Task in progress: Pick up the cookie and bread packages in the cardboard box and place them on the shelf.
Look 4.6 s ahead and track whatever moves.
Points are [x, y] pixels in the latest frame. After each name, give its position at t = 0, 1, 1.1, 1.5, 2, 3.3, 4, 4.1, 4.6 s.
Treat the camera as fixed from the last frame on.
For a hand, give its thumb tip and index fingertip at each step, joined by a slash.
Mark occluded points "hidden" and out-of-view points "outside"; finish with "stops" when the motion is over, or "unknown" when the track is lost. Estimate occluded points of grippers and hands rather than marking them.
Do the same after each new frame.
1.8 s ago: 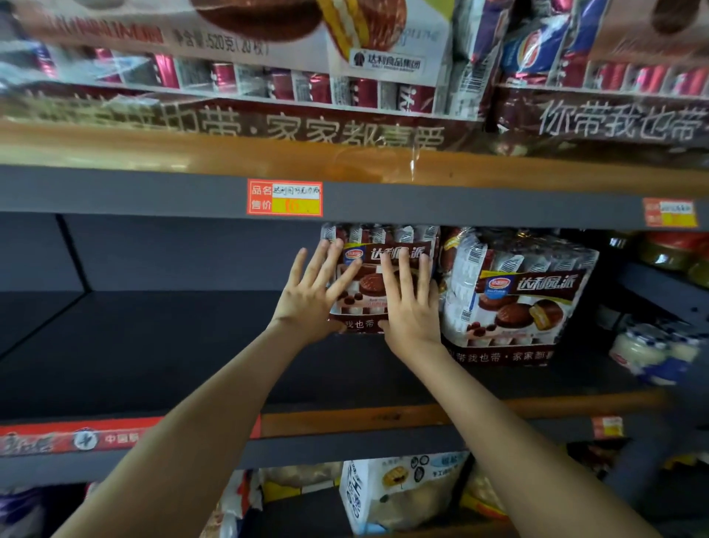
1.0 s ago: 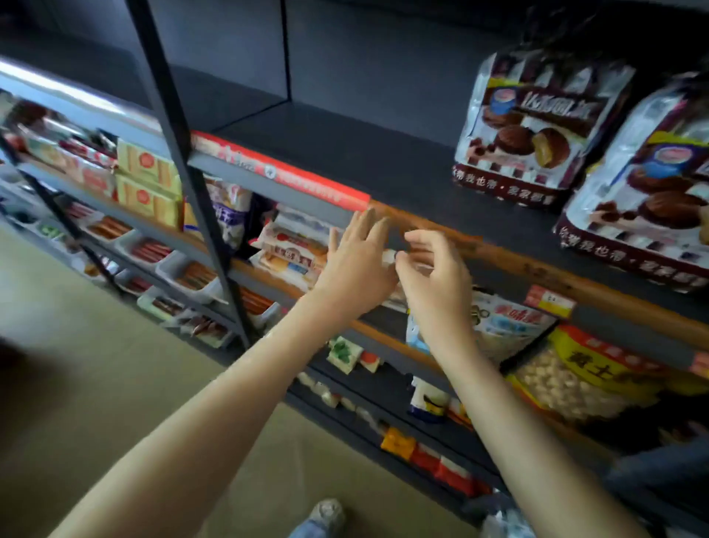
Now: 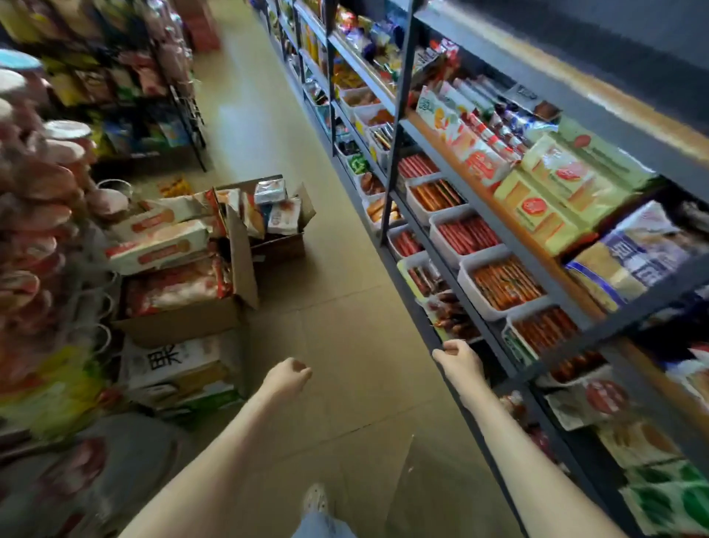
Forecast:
red and cream cookie pack: [158, 246] [158, 246] [158, 246] [156, 246] [168, 235] [450, 35] outside outside outside
left hand: [310, 367]/[307, 370] [161, 248]/[145, 240] [160, 246]/[141, 235] [166, 255]/[154, 227] [173, 242]/[166, 218] [445, 62]/[451, 12] outside outside outside
right hand: [435, 349]/[442, 344] [222, 217]/[223, 203] [211, 221]/[210, 206] [178, 240]/[176, 217] [191, 228]/[189, 207] [457, 39]/[514, 23] outside outside outside

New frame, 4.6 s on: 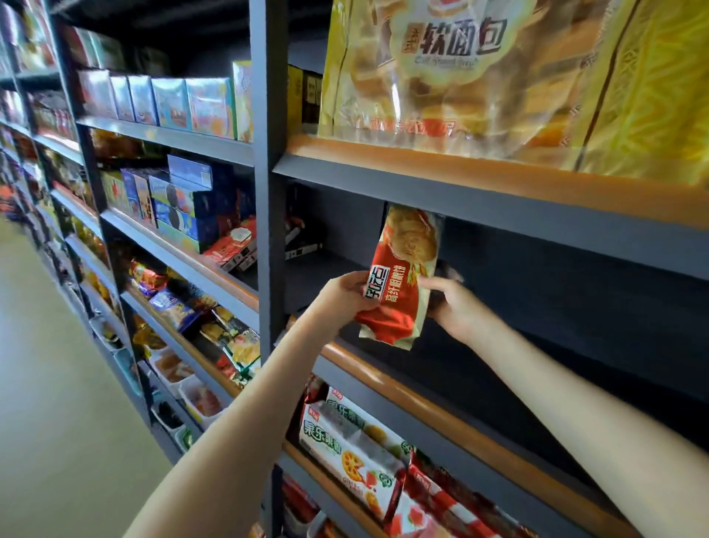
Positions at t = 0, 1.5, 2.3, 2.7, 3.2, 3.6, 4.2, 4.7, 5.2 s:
red and cream cookie pack: [399, 275] [398, 256] [397, 253] [394, 261] [394, 261] [394, 261] hidden hidden hidden
left hand: [376, 310]/[375, 284] [400, 298]/[386, 231] [388, 286]/[384, 230] [390, 301]/[382, 287] [368, 397]/[366, 368] outside unknown
right hand: [413, 281]/[417, 264] [394, 296]/[418, 239] [396, 293]/[416, 239] [391, 322]/[415, 274] [383, 400]/[382, 376] outside unknown

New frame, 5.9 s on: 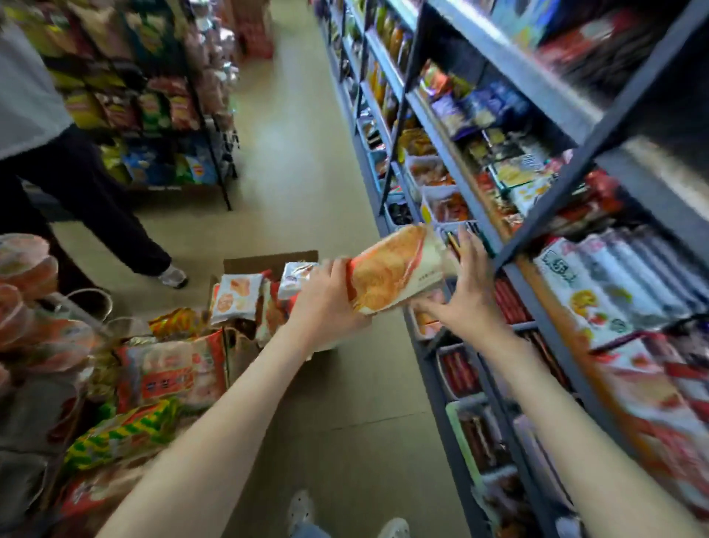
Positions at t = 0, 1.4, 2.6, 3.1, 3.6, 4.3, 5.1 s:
red and cream cookie pack: [382, 273] outside outside outside outside stops
left hand: [378, 312]/[352, 264] outside outside outside [648, 209]/[665, 193] [273, 411]/[273, 404] [91, 488]/[83, 484]
right hand: [403, 298]/[454, 227] outside outside outside [703, 211]/outside [350, 350]/[348, 340] [125, 442]/[147, 398]

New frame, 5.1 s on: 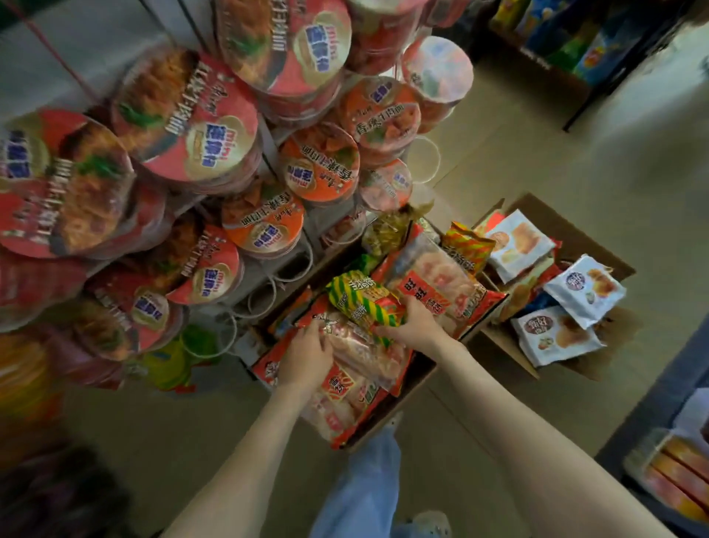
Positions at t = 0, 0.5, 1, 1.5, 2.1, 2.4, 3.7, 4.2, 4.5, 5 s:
green and yellow striped biscuit pack: [366, 304] [373, 313] outside hidden hidden hidden hidden hidden hidden hidden
left hand: [326, 334]/[323, 320] [374, 306]/[343, 302] outside/[652, 331] unknown
right hand: [368, 329]/[398, 295] [379, 327]/[408, 304] [665, 427]/outside unknown

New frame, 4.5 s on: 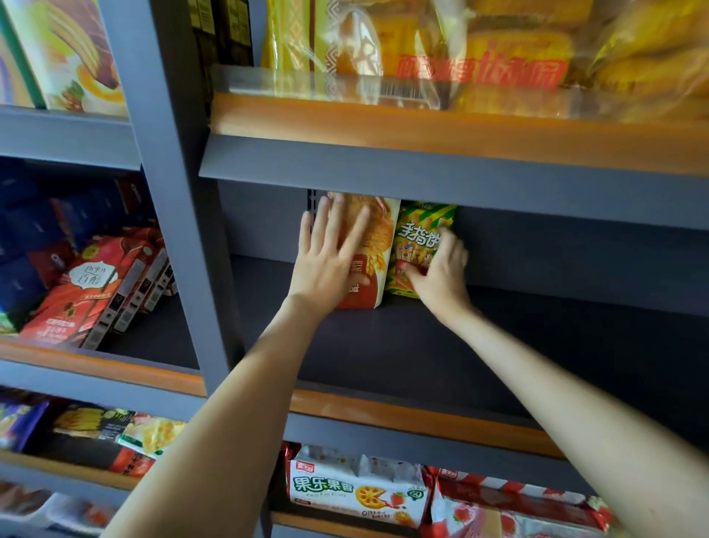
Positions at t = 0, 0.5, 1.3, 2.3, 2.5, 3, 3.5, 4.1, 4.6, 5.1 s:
red and cream cookie pack: [363, 251] [351, 249] [355, 237] stops
red rice cracker bag: hidden hidden hidden hidden hidden hidden hidden outside outside [669, 340]
left hand: [360, 285]/[357, 208] [337, 311]/[348, 222] [386, 293]/[372, 252] unknown
right hand: [401, 267]/[435, 231] [419, 292]/[428, 230] [403, 304]/[399, 287] unknown

